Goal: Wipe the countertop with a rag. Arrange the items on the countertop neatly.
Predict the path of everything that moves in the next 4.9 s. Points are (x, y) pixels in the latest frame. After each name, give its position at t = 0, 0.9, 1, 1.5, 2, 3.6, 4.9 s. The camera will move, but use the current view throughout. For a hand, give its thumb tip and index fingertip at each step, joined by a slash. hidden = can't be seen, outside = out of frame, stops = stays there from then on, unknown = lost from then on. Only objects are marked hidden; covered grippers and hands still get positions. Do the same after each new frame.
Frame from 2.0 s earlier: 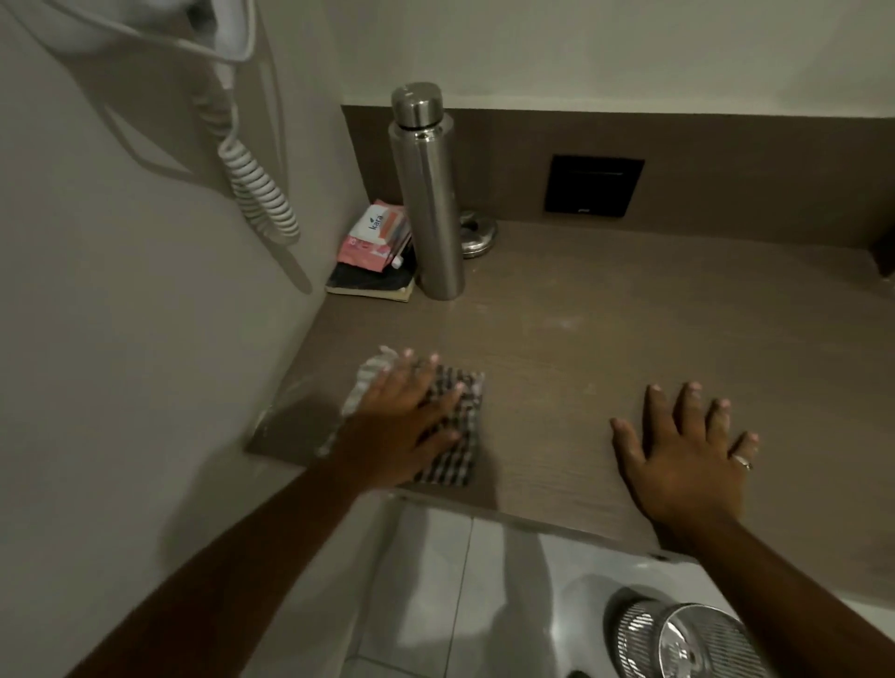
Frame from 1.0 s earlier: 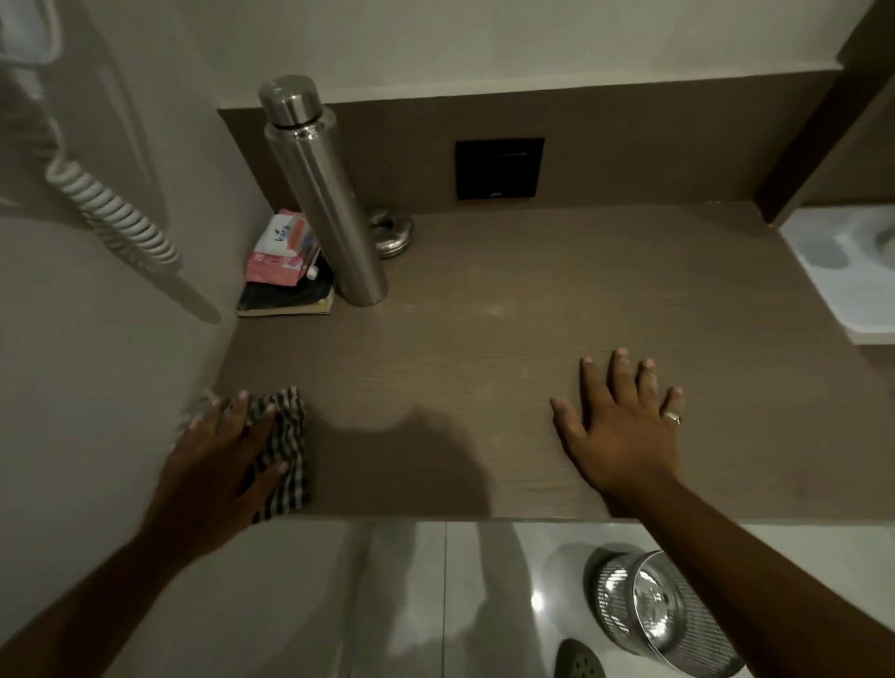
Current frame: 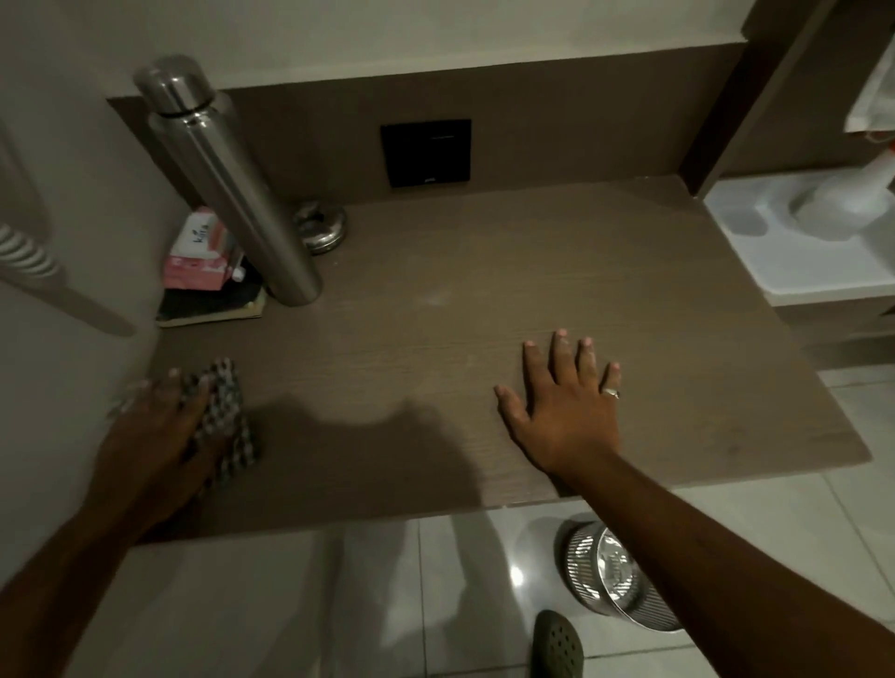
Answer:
black and white checkered rag: (193, 422) (330, 365) (405, 354) (367, 347) (532, 333) (794, 233) (782, 243)
stainless steel bottle: (238, 192) (238, 192) (238, 192) (238, 192) (238, 192) hidden (392, 196)
left hand: (228, 425)/(198, 391) (376, 343)/(319, 320) (449, 358)/(414, 315) (426, 325)/(379, 310) (488, 322)/(454, 319) (783, 244)/(767, 254) (425, 254)/(392, 218)
right hand: (505, 384)/(534, 341) (506, 381)/(534, 338) (509, 383)/(530, 341) (656, 346)/(668, 315) (587, 335)/(598, 356) (821, 239)/(819, 238) (331, 151)/(369, 113)

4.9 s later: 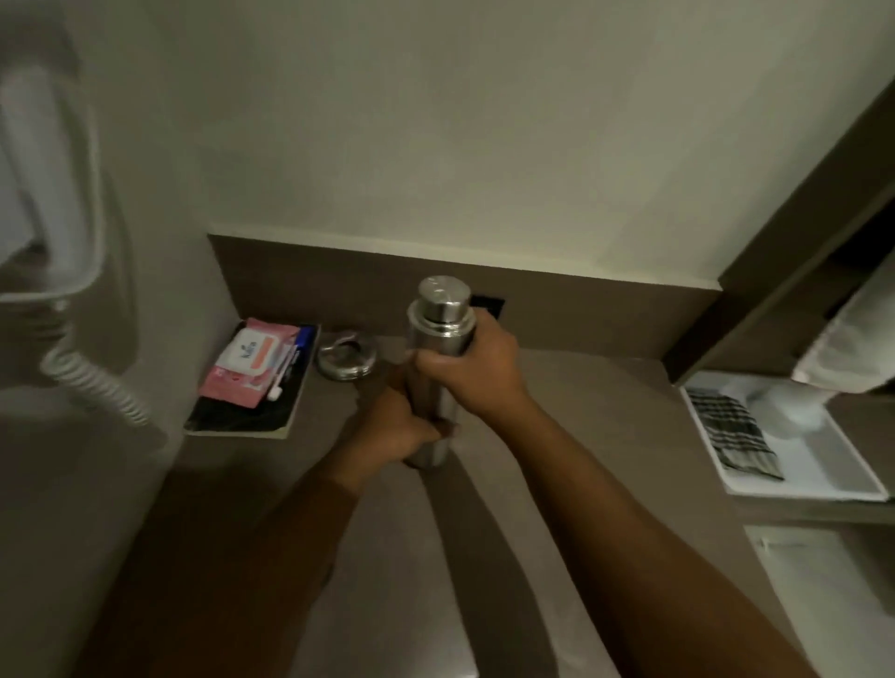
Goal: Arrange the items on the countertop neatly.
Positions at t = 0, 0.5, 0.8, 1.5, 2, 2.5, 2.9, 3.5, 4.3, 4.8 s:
stainless steel bottle: (436, 372) (678, 379) (677, 391) (671, 398) stops
round steel ashtray: (347, 355) (347, 355) (347, 355) (348, 356) (377, 403) (374, 431) stops
pink wet wipes pack: (250, 362) (250, 362) (250, 362) (250, 362) (250, 362) (250, 362) (257, 351) (366, 361) (500, 436) (492, 437)
blue-capped marker: (288, 363) (288, 363) (288, 363) (288, 363) (288, 363) (288, 363) (288, 361) (462, 437) (561, 534) (561, 534)
left hand: (456, 426)/(428, 380) (685, 435)/(655, 377) (684, 447)/(653, 388) (321, 363)/(321, 352) (342, 404)/(343, 390) (306, 410)/(312, 407) (270, 373)/(232, 340) (359, 396)/(339, 320) (480, 459)/(479, 382) (217, 417)/(223, 413)
right hand: (408, 356)/(439, 322) (680, 359)/(710, 334) (677, 377)/(707, 349) (379, 345)/(403, 353) (387, 399)/(399, 417) (383, 398)/(412, 399) (280, 355)/(294, 361) (457, 433)/(466, 457) (577, 491)/(585, 524) (263, 416)/(277, 420)

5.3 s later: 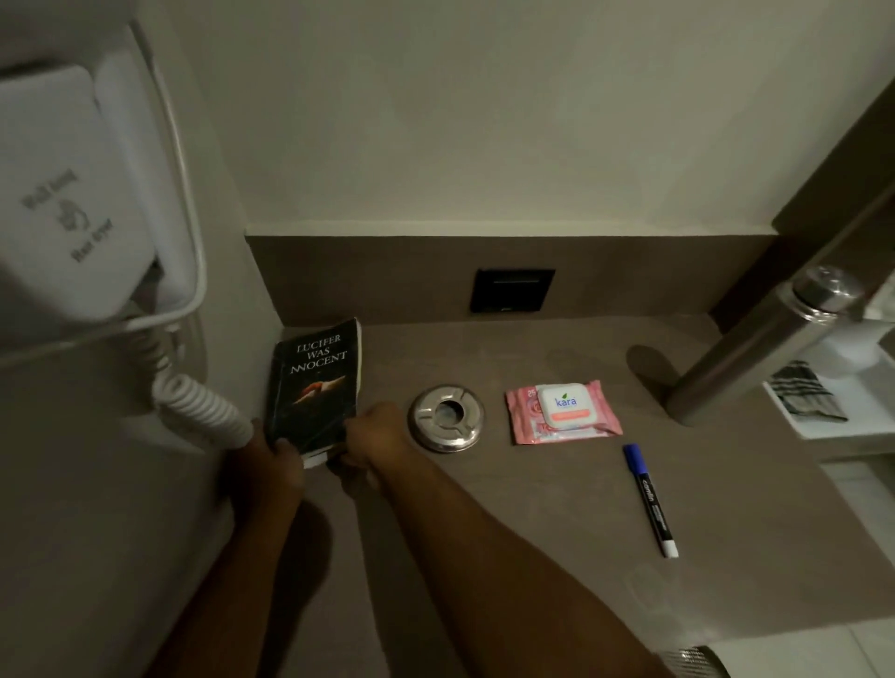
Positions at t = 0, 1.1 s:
black paperback book: (315, 390) (513, 550)
left hand: (279, 445)/(261, 437) (461, 610)/(467, 585)
right hand: (345, 424)/(345, 421) (568, 607)/(561, 619)

